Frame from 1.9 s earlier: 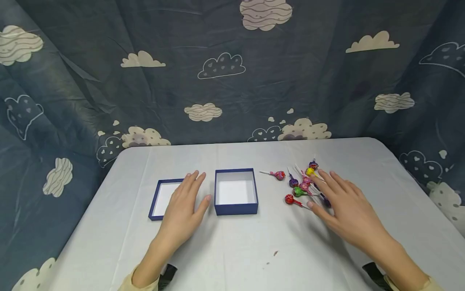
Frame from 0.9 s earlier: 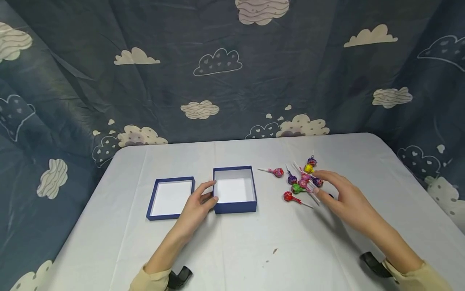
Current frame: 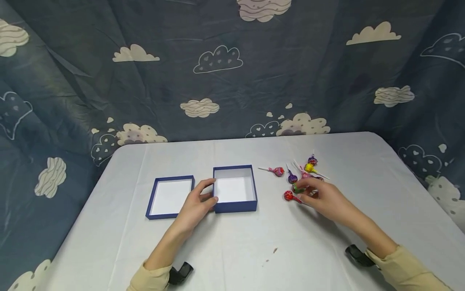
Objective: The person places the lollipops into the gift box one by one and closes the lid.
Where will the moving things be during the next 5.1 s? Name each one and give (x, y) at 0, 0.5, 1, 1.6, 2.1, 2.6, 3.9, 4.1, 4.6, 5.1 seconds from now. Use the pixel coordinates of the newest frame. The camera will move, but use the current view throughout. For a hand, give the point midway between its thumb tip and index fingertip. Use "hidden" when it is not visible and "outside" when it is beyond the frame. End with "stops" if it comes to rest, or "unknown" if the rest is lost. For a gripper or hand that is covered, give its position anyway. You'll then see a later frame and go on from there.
red lollipop: (291, 196) (291, 196) (287, 194) (288, 194) (288, 197) (289, 198) (289, 190) (288, 186) (284, 179) (275, 174)
right hand: (301, 193) (299, 195) (294, 196) (293, 195) (292, 198) (294, 200) (293, 193) (293, 189) (289, 182) (279, 176)

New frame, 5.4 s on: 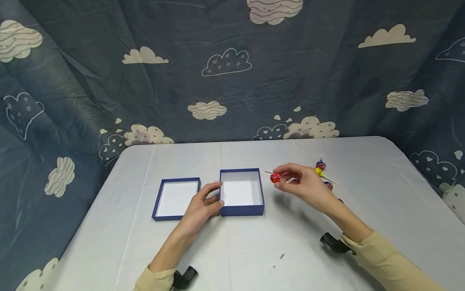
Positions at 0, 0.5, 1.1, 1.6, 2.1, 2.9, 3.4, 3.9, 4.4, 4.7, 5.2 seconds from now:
red lollipop: (276, 178) (262, 176) (244, 175) (235, 177) (228, 181) (226, 187) (226, 189) stops
right hand: (280, 180) (266, 178) (249, 177) (240, 179) (234, 182) (231, 189) (232, 190) (233, 185) (241, 181) (248, 180) (263, 179)

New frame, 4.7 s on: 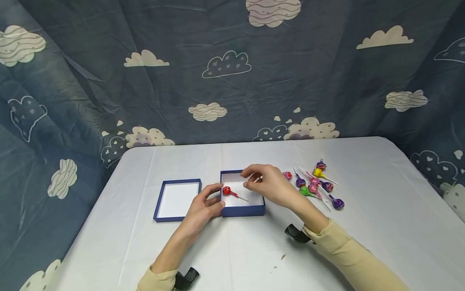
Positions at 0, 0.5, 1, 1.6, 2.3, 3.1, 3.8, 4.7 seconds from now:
purple lollipop: (300, 182) (300, 182) (300, 182) (300, 182) (300, 182) (300, 181) (295, 176) (287, 179)
right hand: (249, 181) (263, 180) (278, 176) (291, 170) (302, 176) (305, 182) (299, 177) (291, 181)

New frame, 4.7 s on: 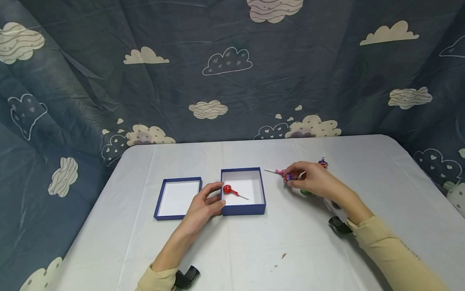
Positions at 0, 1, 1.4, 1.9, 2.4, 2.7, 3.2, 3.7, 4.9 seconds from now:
purple lollipop: (288, 178) (280, 180) (275, 180) (268, 178) (255, 177) (247, 179) (238, 180) (235, 177) (231, 180)
right hand: (292, 180) (283, 182) (278, 181) (271, 178) (258, 178) (250, 180) (242, 181) (238, 178) (236, 180)

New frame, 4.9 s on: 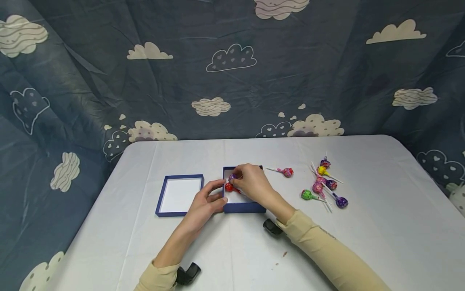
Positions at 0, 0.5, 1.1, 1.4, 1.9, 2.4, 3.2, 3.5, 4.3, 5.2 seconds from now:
right hand: (239, 178) (239, 179) (237, 182) (237, 182) (238, 177) (244, 173) (268, 170) (277, 168) (293, 167) (292, 173)

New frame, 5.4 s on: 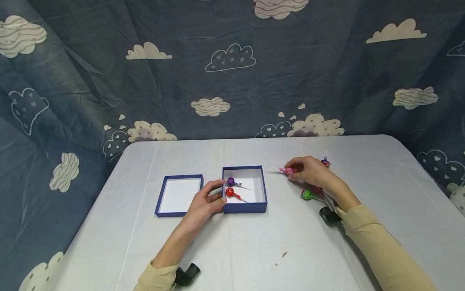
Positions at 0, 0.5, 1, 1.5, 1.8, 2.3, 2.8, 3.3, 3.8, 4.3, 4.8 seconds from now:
pink lollipop: (287, 171) (288, 166) (288, 165) (288, 164) (287, 165) (283, 166) (275, 167) (263, 169) (245, 176) (234, 181) (234, 178)
right hand: (292, 173) (294, 167) (293, 166) (293, 165) (290, 164) (286, 165) (278, 169) (266, 170) (249, 177) (240, 183) (238, 179)

